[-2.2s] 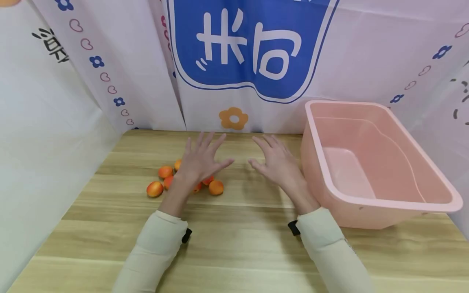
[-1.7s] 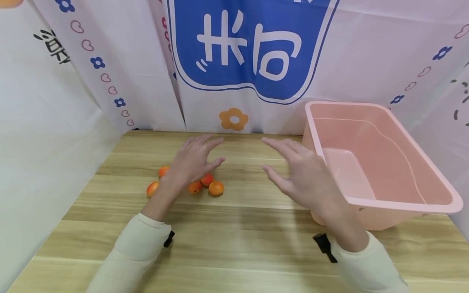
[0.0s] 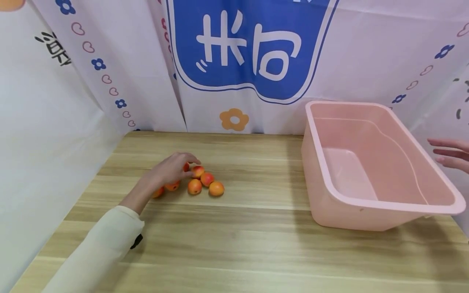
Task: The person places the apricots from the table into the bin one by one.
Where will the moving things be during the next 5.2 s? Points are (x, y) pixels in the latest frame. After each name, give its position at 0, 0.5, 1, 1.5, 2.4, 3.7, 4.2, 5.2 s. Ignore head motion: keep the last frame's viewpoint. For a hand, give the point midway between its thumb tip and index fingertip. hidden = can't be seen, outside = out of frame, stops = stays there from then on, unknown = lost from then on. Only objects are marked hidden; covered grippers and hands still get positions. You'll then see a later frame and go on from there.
orange-red apricot: (198, 172) (198, 171) (199, 171) (201, 164) (262, 142) (367, 145) (372, 149) (360, 161)
left hand: (192, 169) (195, 171) (197, 170) (199, 164) (257, 142) (363, 144) (367, 148) (355, 160)

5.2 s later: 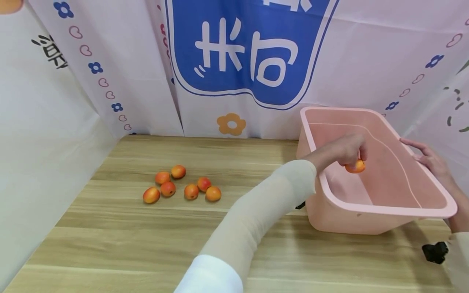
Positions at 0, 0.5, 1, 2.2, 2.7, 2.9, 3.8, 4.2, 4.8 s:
orange-red apricot: (356, 166) (353, 169) (350, 171) (345, 180) stops

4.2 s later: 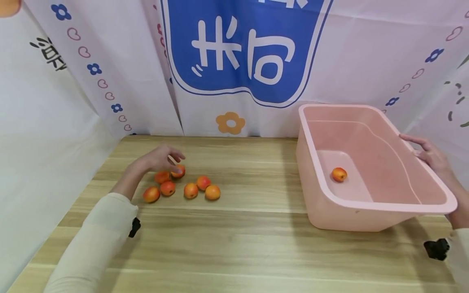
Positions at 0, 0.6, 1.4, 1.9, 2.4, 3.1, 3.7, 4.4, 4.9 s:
orange-red apricot: (178, 171) (179, 170) (192, 155) (213, 144) (239, 136) (279, 128) (318, 124) (356, 135) (370, 145)
left hand: (177, 165) (174, 168) (187, 154) (206, 144) (232, 135) (273, 127) (312, 123) (349, 135) (364, 144)

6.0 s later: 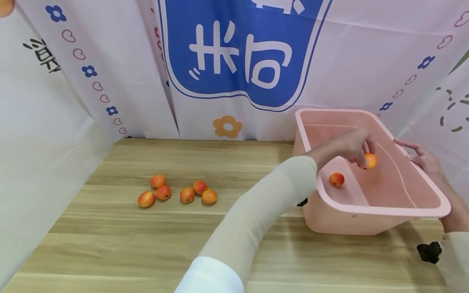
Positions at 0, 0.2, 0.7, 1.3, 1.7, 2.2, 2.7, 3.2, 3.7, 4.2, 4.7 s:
orange-red apricot: (369, 160) (366, 164) (360, 166) hidden hidden hidden hidden hidden hidden hidden hidden
left hand: (364, 160) (362, 164) (358, 166) (352, 160) (353, 159) (354, 149) (317, 126) (276, 128) (242, 140) (216, 152) (186, 158)

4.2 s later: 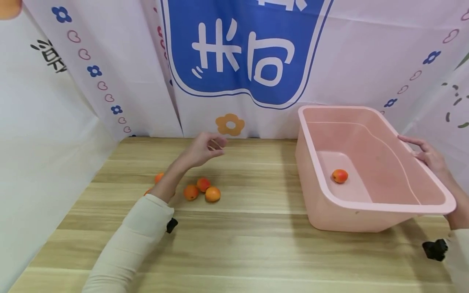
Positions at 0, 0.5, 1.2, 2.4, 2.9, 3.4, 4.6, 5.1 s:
orange-red apricot: (161, 179) (161, 179) (163, 178) (170, 168) (187, 156) (200, 148) (248, 135) (275, 131)
left hand: (219, 150) (190, 156) (163, 174) (167, 166) (184, 156) (196, 148) (243, 136) (271, 132)

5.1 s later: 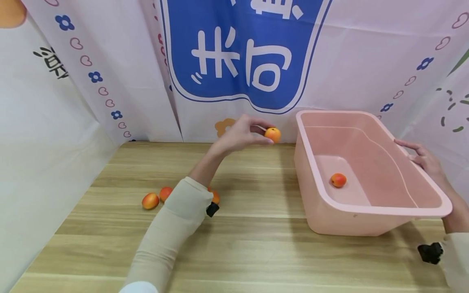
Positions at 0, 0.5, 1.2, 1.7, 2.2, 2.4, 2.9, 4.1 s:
orange-red apricot: (273, 135) (297, 135) (331, 139) (348, 143) (355, 149) (356, 148) (357, 154) (344, 159)
left hand: (269, 136) (294, 136) (326, 140) (343, 145) (350, 149) (351, 148) (350, 155) (341, 159)

